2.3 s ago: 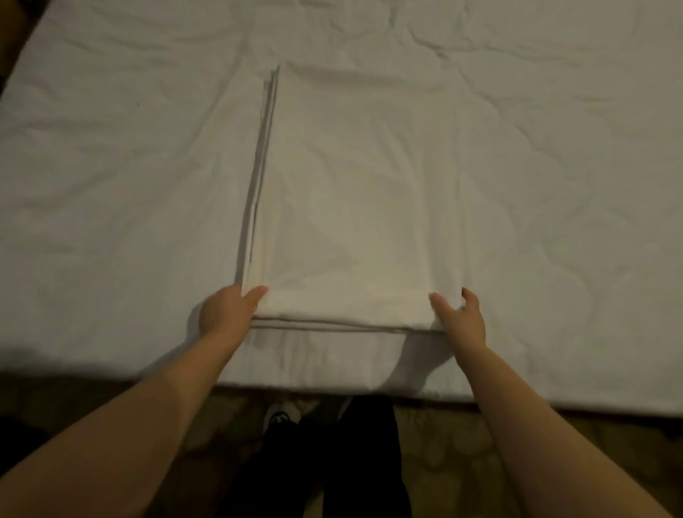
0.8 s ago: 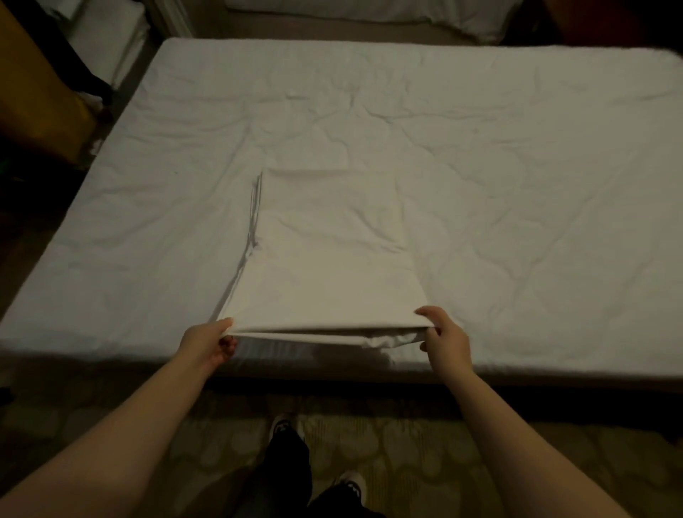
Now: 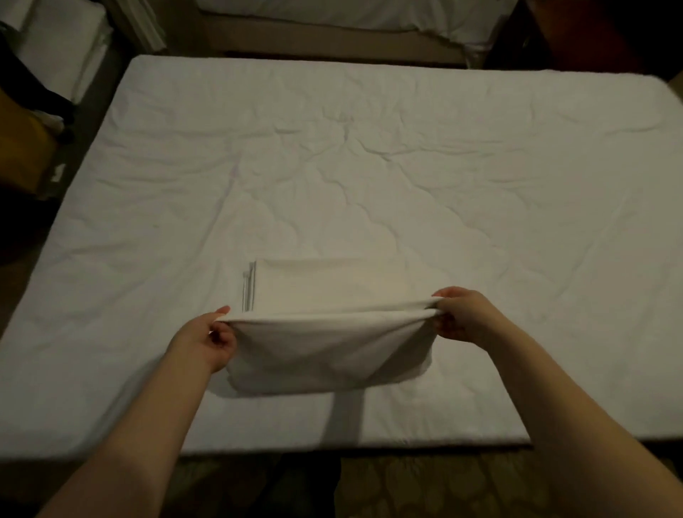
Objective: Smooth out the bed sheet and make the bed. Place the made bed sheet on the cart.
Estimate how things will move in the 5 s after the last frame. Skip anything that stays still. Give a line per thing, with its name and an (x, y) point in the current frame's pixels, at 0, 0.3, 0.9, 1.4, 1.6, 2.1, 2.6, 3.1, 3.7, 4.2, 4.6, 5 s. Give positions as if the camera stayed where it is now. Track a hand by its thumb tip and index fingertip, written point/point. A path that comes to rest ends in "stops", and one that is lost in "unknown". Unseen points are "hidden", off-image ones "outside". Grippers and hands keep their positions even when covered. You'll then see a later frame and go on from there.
folded white bed sheet: (331, 331) (324, 309) (328, 309) (330, 309) (332, 305) (322, 310) (332, 311) (322, 308) (231, 386) outside outside outside
left hand: (227, 318)/(232, 310) (245, 273)/(241, 270) (264, 257)/(267, 258) (259, 254)/(260, 255) (333, 288)/(325, 271) (360, 319)/(355, 299) (271, 311)/(249, 299) (246, 314)/(253, 315) (46, 480)/(24, 444) unknown
right hand: (436, 308)/(431, 305) (406, 262)/(406, 261) (386, 253)/(393, 257) (387, 253)/(399, 251) (403, 282)/(412, 282) (400, 322)/(413, 320) (383, 299)/(403, 304) (384, 278)/(402, 272) (323, 266)/(355, 237) outside outside outside

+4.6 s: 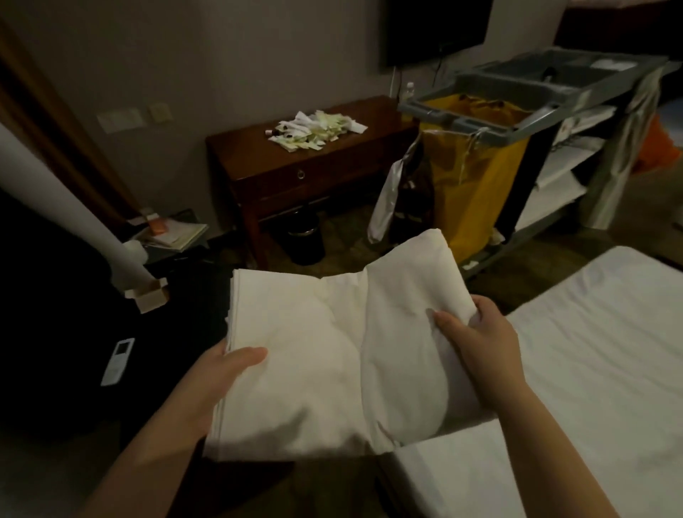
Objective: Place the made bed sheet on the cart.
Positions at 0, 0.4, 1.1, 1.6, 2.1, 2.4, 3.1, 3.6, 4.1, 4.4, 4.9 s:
folded white bed sheet: (352, 358) (324, 222) (446, 163) (593, 110) (652, 93) (671, 88) outside outside (612, 166) (595, 171) (552, 168)
left hand: (267, 349)/(271, 335) (278, 216)/(270, 207) (422, 149)/(424, 145) (569, 99)/(571, 93) (631, 89)/(634, 82) (647, 82)/(646, 79) outside/(679, 113) (674, 138)/(656, 143) (597, 169)/(593, 166) (604, 170)/(575, 174) (540, 168)/(527, 172)
right hand: (431, 308)/(452, 294) (373, 195)/(392, 189) (495, 165)/(516, 171) (642, 109)/(665, 113) outside outside outside outside (623, 150)/(617, 150) (609, 156)/(604, 154) (573, 153)/(570, 155)

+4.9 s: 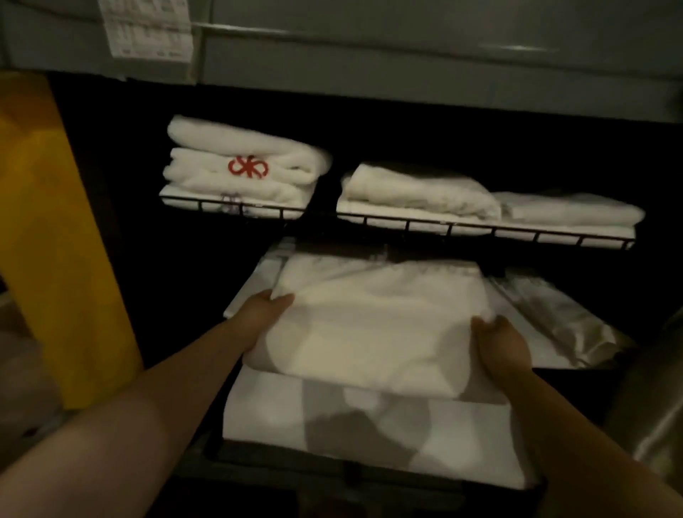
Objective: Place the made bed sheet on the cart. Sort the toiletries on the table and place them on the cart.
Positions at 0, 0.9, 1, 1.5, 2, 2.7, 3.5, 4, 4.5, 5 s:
folded white bed sheet: (379, 326) (389, 271) (379, 284) (382, 288) (374, 300) (375, 299) (375, 299) hidden hidden hidden
left hand: (296, 292)/(287, 293) (289, 249)/(288, 229) (293, 284)/(286, 267) (295, 292)/(295, 279) (338, 354)/(341, 309) (94, 129)/(143, 203) outside unknown
right hand: (477, 318)/(486, 327) (482, 270)/(486, 245) (465, 286)/(480, 271) (465, 296)/(467, 278) (410, 366)/(418, 312) (670, 102)/(589, 135) (245, 320)/(232, 336) outside outside outside

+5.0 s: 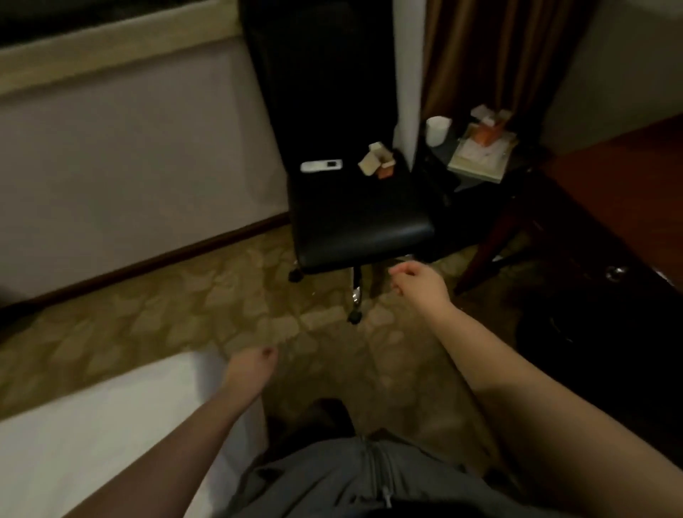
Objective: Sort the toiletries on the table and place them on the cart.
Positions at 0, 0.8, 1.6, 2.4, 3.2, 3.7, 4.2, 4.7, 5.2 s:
left hand: (275, 350)/(279, 358) (676, 243)/(672, 253) outside outside outside outside outside outside outside
right hand: (395, 275)/(388, 270) outside outside outside outside outside outside outside outside

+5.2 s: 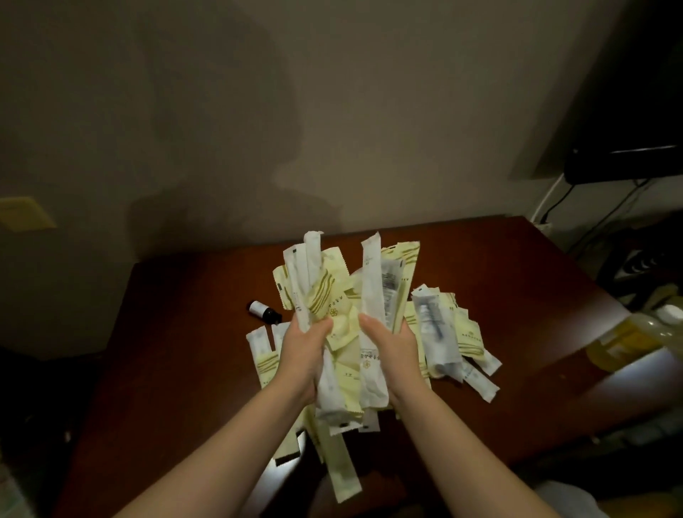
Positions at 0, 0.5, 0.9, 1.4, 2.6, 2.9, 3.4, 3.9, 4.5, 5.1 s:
bunch of white and yellow toiletry packets: (347, 320) (366, 347) (432, 381) outside hidden hidden outside outside outside outside
left hand: (330, 316)/(324, 295) (326, 333)/(326, 310) (369, 359)/(370, 335) outside outside outside outside outside outside outside
right hand: (357, 318)/(366, 309) (408, 340)/(415, 326) (499, 387)/(502, 365) unknown

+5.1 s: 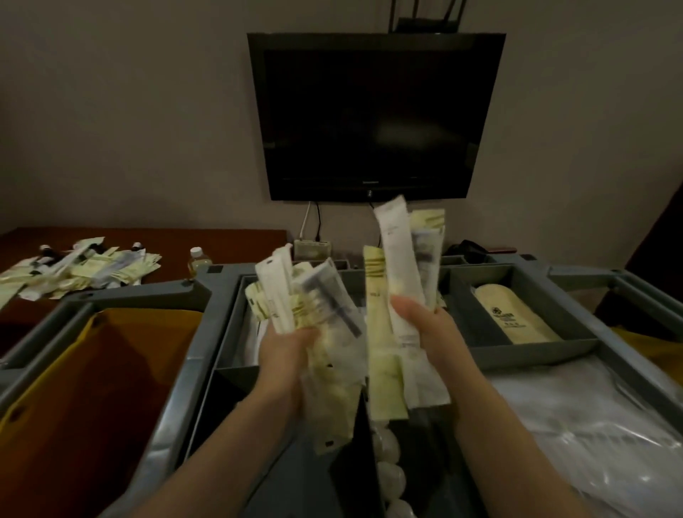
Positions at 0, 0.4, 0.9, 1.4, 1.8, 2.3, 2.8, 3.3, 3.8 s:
bunch of white and yellow toiletry packets: (350, 326) (290, 326) (264, 335) (263, 343) (266, 348) (264, 351) (256, 346) (254, 345) (267, 350)
few yellow striped toiletry packets: hidden hidden hidden (243, 281) (249, 280) (273, 286) (304, 295) (273, 300) (273, 300)
left hand: (312, 327)/(305, 307) (286, 327)/(283, 311) (281, 324)/(287, 319) (265, 325)/(273, 315) (267, 324)/(272, 312) (255, 316)/(270, 315) (245, 313)/(260, 314) (245, 314)/(258, 313) (270, 326)/(280, 315)
right hand: (386, 300)/(386, 295) (283, 315)/(296, 297) (256, 337)/(285, 296) (289, 316)/(281, 321) (284, 317)/(289, 319) (311, 291)/(317, 287) (314, 297)/(337, 287) (313, 302)/(309, 292) (282, 325)/(280, 329)

